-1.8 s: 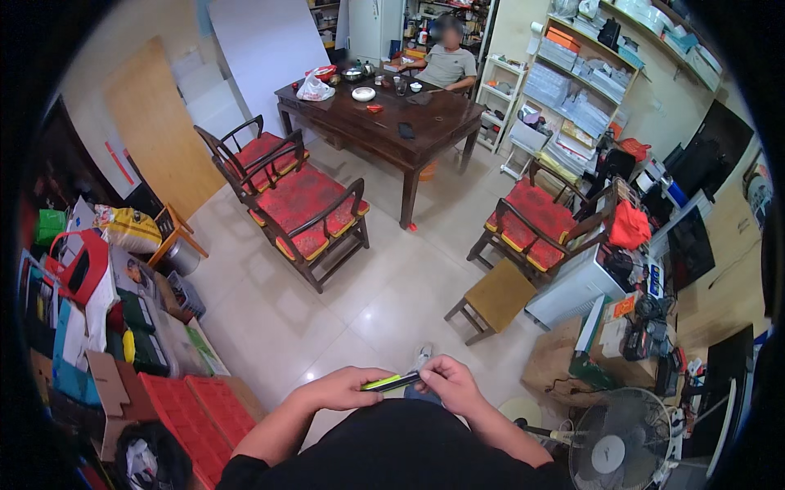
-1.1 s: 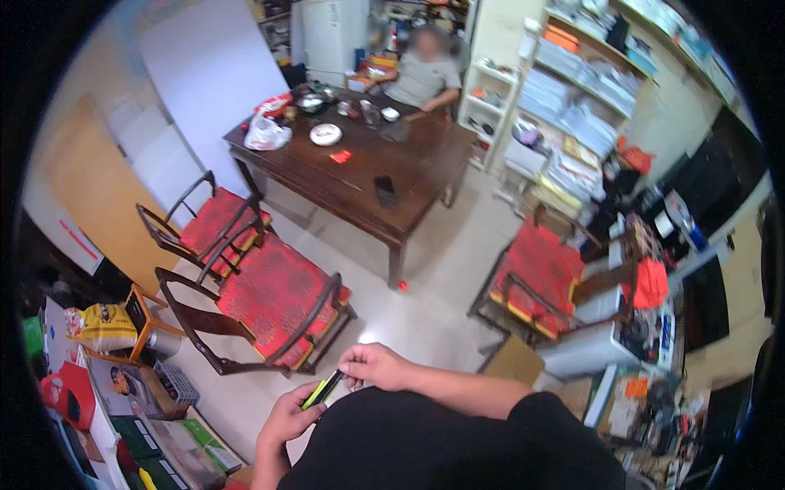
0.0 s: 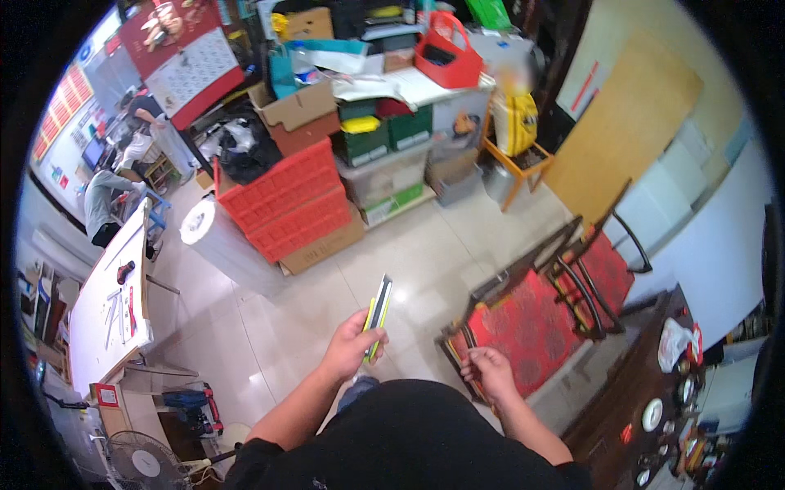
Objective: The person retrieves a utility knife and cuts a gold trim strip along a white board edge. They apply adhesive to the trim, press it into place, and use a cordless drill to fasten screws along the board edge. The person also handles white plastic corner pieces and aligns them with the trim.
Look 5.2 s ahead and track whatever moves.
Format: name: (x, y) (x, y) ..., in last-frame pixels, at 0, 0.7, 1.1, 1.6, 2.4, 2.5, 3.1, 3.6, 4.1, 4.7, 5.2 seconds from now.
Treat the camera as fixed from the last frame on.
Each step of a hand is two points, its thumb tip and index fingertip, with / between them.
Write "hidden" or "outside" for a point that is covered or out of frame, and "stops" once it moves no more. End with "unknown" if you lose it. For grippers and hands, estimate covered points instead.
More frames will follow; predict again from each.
yellow-green utility knife: (378, 318) (267, 283) (240, 239) (209, 198) (210, 170) (210, 168) (204, 172) (205, 170) (207, 175) (232, 187) (237, 178)
clear plastic bag with red print: (238, 136) (238, 136) (238, 136) (238, 136) (244, 124) (247, 126) (256, 121) (262, 123) stops
blue plastic scraper: hidden hidden (235, 148) (235, 148) (235, 148) (235, 148) (229, 124) (209, 115) (209, 115) (209, 115) hidden
left hand: (381, 331)/(382, 320) (274, 290)/(277, 286) (245, 244)/(247, 242) (225, 195)/(222, 199) (227, 171)/(224, 167) (226, 169)/(224, 165) (222, 170)/(220, 167) (221, 170)/(220, 167) (223, 174)/(219, 175) (240, 194)/(238, 195) (251, 192)/(242, 184)
right hand: (473, 354)/(467, 355) (356, 295)/(355, 299) (317, 222)/(316, 228) (243, 161)/(242, 160) (257, 135)/(260, 131) (253, 145)/(260, 138) (254, 131)/(256, 123) (246, 140)/(244, 139) (248, 155)/(252, 157) (269, 155)/(274, 155) (273, 158)/(273, 158)

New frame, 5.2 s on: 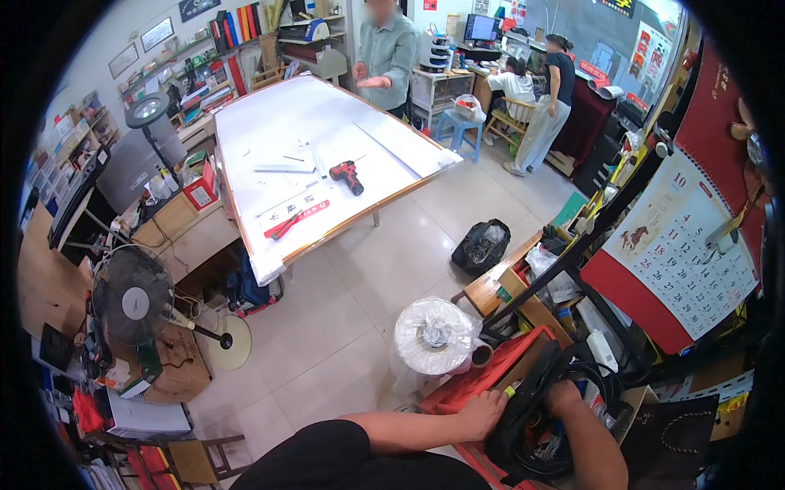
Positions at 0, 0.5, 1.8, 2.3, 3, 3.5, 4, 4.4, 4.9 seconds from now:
dark gray utility knife: hidden hidden (240, 325) (254, 283) (250, 216) (246, 216) (244, 213) stops
left hand: (490, 419)/(503, 393) (409, 427)/(409, 408) (227, 304)/(240, 292) (250, 276)/(265, 270) (235, 232)/(238, 234) (236, 221)/(238, 222) (232, 211)/(240, 196) (237, 211)/(241, 207) (237, 212)/(241, 206)
right hand: (548, 407)/(550, 400) (556, 397)/(558, 383) (244, 337)/(242, 332) (251, 279)/(249, 289) (251, 212)/(247, 221) (246, 213)/(243, 220) (242, 215)/(247, 217) stops

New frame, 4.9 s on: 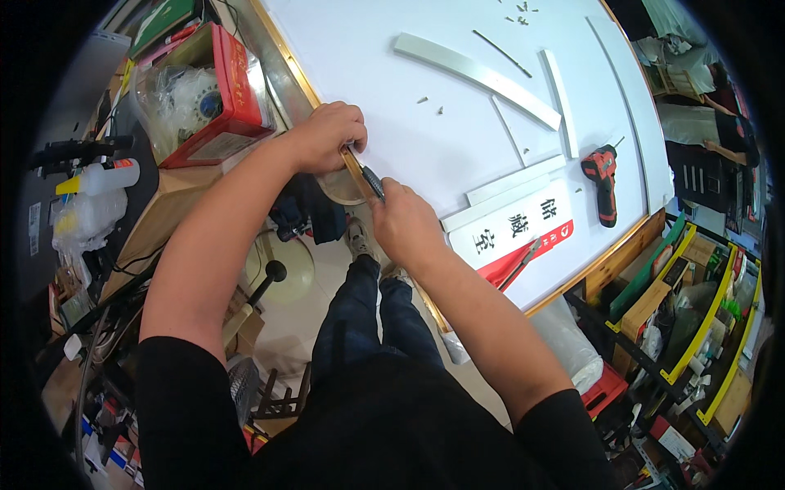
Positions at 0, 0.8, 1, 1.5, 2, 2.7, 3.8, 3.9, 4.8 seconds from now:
dark gray utility knife: (373, 183) (380, 186) (382, 190) (389, 202) (393, 211) (414, 250) (432, 263) (427, 250) (372, 179)
left hand: (339, 156)/(354, 147) (345, 154)/(356, 146) (345, 154)/(356, 146) (348, 156)/(359, 151) (353, 171)/(364, 169) (349, 170)/(363, 167) (347, 169)/(367, 164) (347, 170)/(373, 151) (341, 168)/(361, 137)
right hand: (376, 201)/(387, 194) (380, 201)/(391, 198) (382, 205)/(394, 202) (390, 216)/(398, 211) (393, 226)/(405, 221) (414, 263)/(420, 254) (429, 277)/(436, 262) (426, 267)/(432, 252) (377, 198)/(387, 197)

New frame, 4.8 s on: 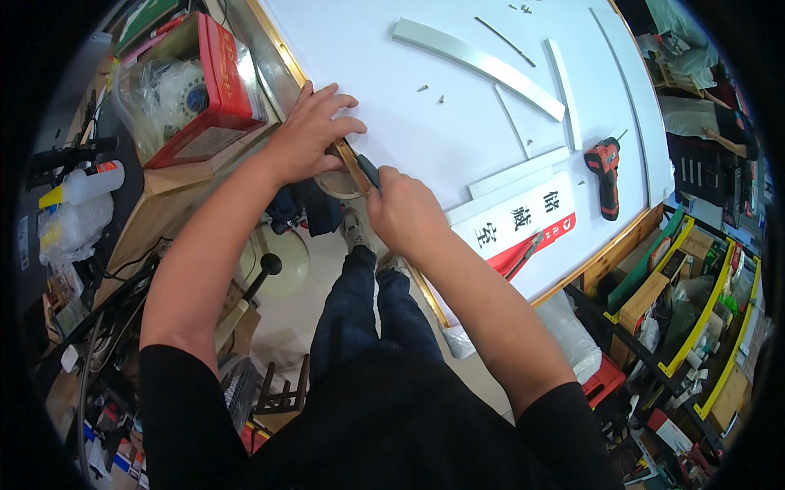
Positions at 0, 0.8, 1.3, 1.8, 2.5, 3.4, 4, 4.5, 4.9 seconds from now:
dark gray utility knife: (369, 171) (397, 220) (410, 247) (418, 256) (368, 171) (391, 215) (407, 245) (414, 258) (410, 227)
left hand: (336, 159)/(357, 127) (336, 154)/(344, 134) (337, 156)/(344, 133) (333, 154)/(345, 133) (340, 157)/(365, 96) (336, 157)/(346, 141) (336, 157)/(346, 142) (336, 155)/(346, 140) (334, 159)/(363, 110)
right hand: (375, 191)/(385, 191) (400, 238)/(411, 235) (414, 265)/(423, 255) (423, 275)/(431, 262) (373, 191)/(385, 192) (399, 238)/(409, 234) (412, 265)/(423, 261) (418, 275)/(429, 270) (409, 246)/(422, 230)

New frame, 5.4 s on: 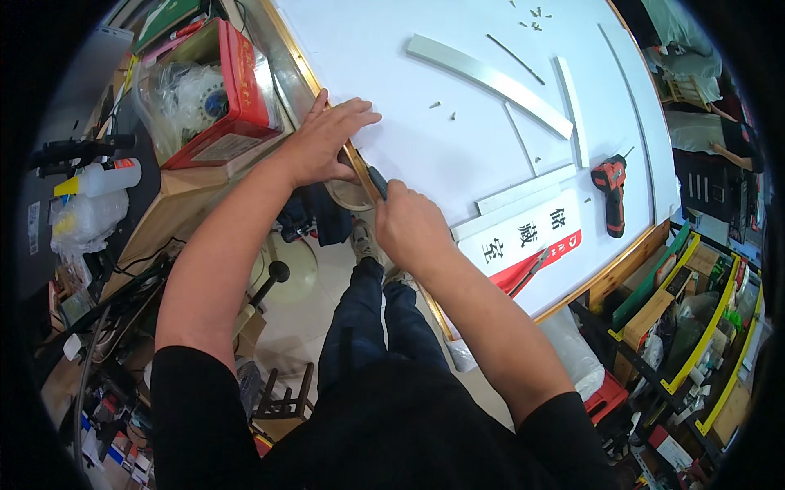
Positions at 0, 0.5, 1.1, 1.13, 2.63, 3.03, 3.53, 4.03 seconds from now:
dark gray utility knife: (379, 184) (399, 221) (414, 256) (415, 259) (400, 232) (409, 254) (413, 261) (422, 272)
left hand: (354, 175)/(377, 114) (351, 169)/(370, 112) (346, 167)/(370, 124) (346, 168)/(370, 125) (352, 189)/(369, 171) stops
right hand: (384, 205)/(394, 204) (407, 247)/(416, 245) (421, 278)/(429, 276) (421, 279)/(430, 278) (407, 255)/(415, 253) (415, 275)/(425, 268) (419, 280)/(427, 276) (421, 285)/(431, 267)

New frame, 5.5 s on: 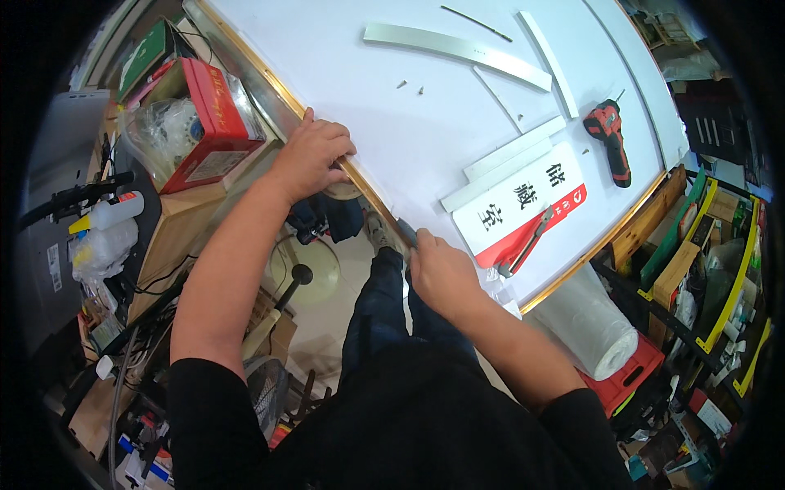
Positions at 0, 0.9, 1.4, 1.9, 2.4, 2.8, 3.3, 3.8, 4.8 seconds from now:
dark gray utility knife: (408, 234) (440, 109) stops
left hand: (341, 175)/(347, 154) (339, 153)/(316, 134) (393, 205)/(358, 181) (392, 206)/(359, 181) (392, 206)/(356, 176) (414, 230)/(362, 198) stops
right hand: (416, 253)/(424, 248) (448, 135)/(456, 107) (355, 155)/(343, 145) (354, 149)/(348, 139) (352, 145)/(350, 139) (396, 196)/(341, 151) (395, 208)/(327, 155) (396, 207)/(328, 158) (410, 213)/(353, 160)

